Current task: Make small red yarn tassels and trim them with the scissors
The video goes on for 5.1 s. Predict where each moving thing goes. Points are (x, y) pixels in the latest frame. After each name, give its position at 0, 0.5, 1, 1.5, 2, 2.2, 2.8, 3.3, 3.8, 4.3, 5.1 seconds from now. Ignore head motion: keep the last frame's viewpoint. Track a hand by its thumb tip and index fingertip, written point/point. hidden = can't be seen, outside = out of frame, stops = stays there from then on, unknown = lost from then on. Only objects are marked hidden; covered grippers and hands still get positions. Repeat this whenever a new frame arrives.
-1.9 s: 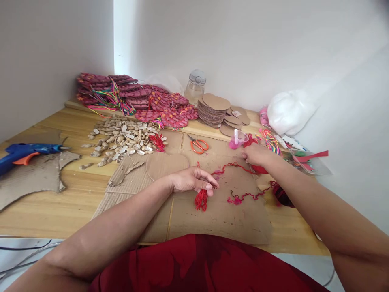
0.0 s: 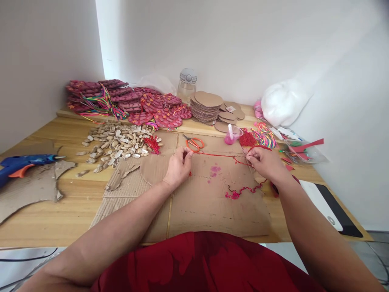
small red yarn tassel: (190, 174) (189, 174) (191, 177) (190, 178) (193, 176) (191, 178) (200, 178) (206, 185) (195, 189) (206, 183) (224, 173)
long red yarn strand: (218, 155) (220, 163) (220, 164) (222, 164) (225, 164) (214, 162) (217, 169) (228, 164) stops
left hand: (191, 153)/(191, 155) (191, 153)/(191, 156) (197, 158)/(195, 161) (198, 159)/(195, 162) (201, 156)/(197, 161) (204, 158)/(198, 162) (196, 149)/(204, 162) (195, 150)/(210, 157) (214, 175)/(215, 179) (212, 169)/(215, 155) (209, 163)/(211, 167)
right hand: (249, 157)/(249, 160) (269, 157)/(269, 159) (300, 156)/(302, 159) (281, 160)/(285, 162) (271, 149)/(268, 152) (220, 172)/(218, 177) (226, 165)/(223, 161) (205, 173)/(207, 165) (219, 157)/(221, 161) (205, 170)/(200, 172) (234, 156)/(228, 158)

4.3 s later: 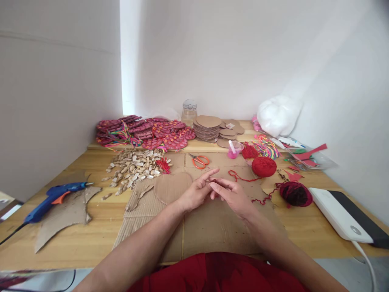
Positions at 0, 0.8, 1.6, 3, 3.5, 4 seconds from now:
small red yarn tassel: (213, 197) (229, 185) (253, 148) hidden hidden hidden
left hand: (217, 182)/(219, 170) (214, 178)/(217, 182) (213, 182)/(213, 190) (208, 177)/(208, 183) (207, 176)/(208, 180) (209, 182)/(210, 183)
right hand: (211, 185)/(208, 187) (235, 169)/(231, 172) (257, 136)/(259, 139) (221, 225)/(219, 228) (223, 224)/(220, 228) (230, 207)/(225, 202)

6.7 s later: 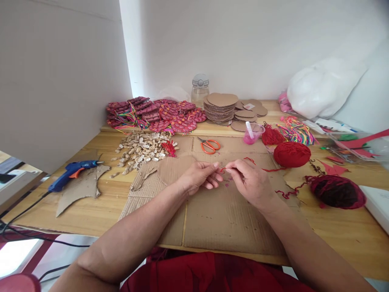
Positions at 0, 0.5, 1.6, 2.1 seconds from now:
long red yarn strand: (248, 161) (247, 160) (218, 171) (206, 157)
left hand: (222, 163)/(222, 173) (226, 170)/(223, 175) (211, 145)/(210, 150) (155, 129)/(159, 133)
right hand: (230, 169)/(228, 171) (229, 170)/(227, 173) (221, 176)/(221, 184) (229, 171)/(228, 178)

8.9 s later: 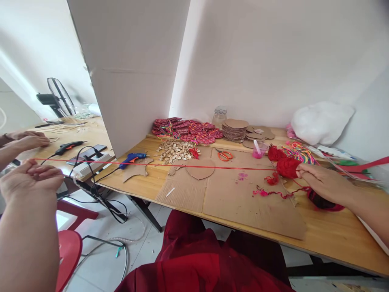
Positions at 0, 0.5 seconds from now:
long red yarn strand: (182, 166) (196, 191)
left hand: (42, 164)/(30, 165) (140, 151)/(138, 153)

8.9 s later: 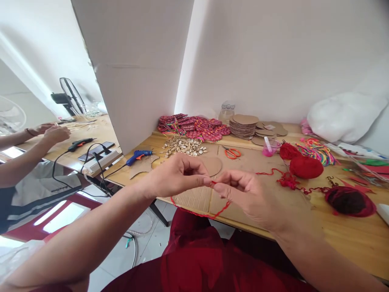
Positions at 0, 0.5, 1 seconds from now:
long red yarn strand: (210, 214) (231, 216) (247, 225)
left hand: (216, 182)/(210, 188) (221, 177)/(223, 173) (237, 186)/(239, 193)
right hand: (210, 187)/(210, 190) (241, 190)/(243, 201) (250, 199)/(255, 210)

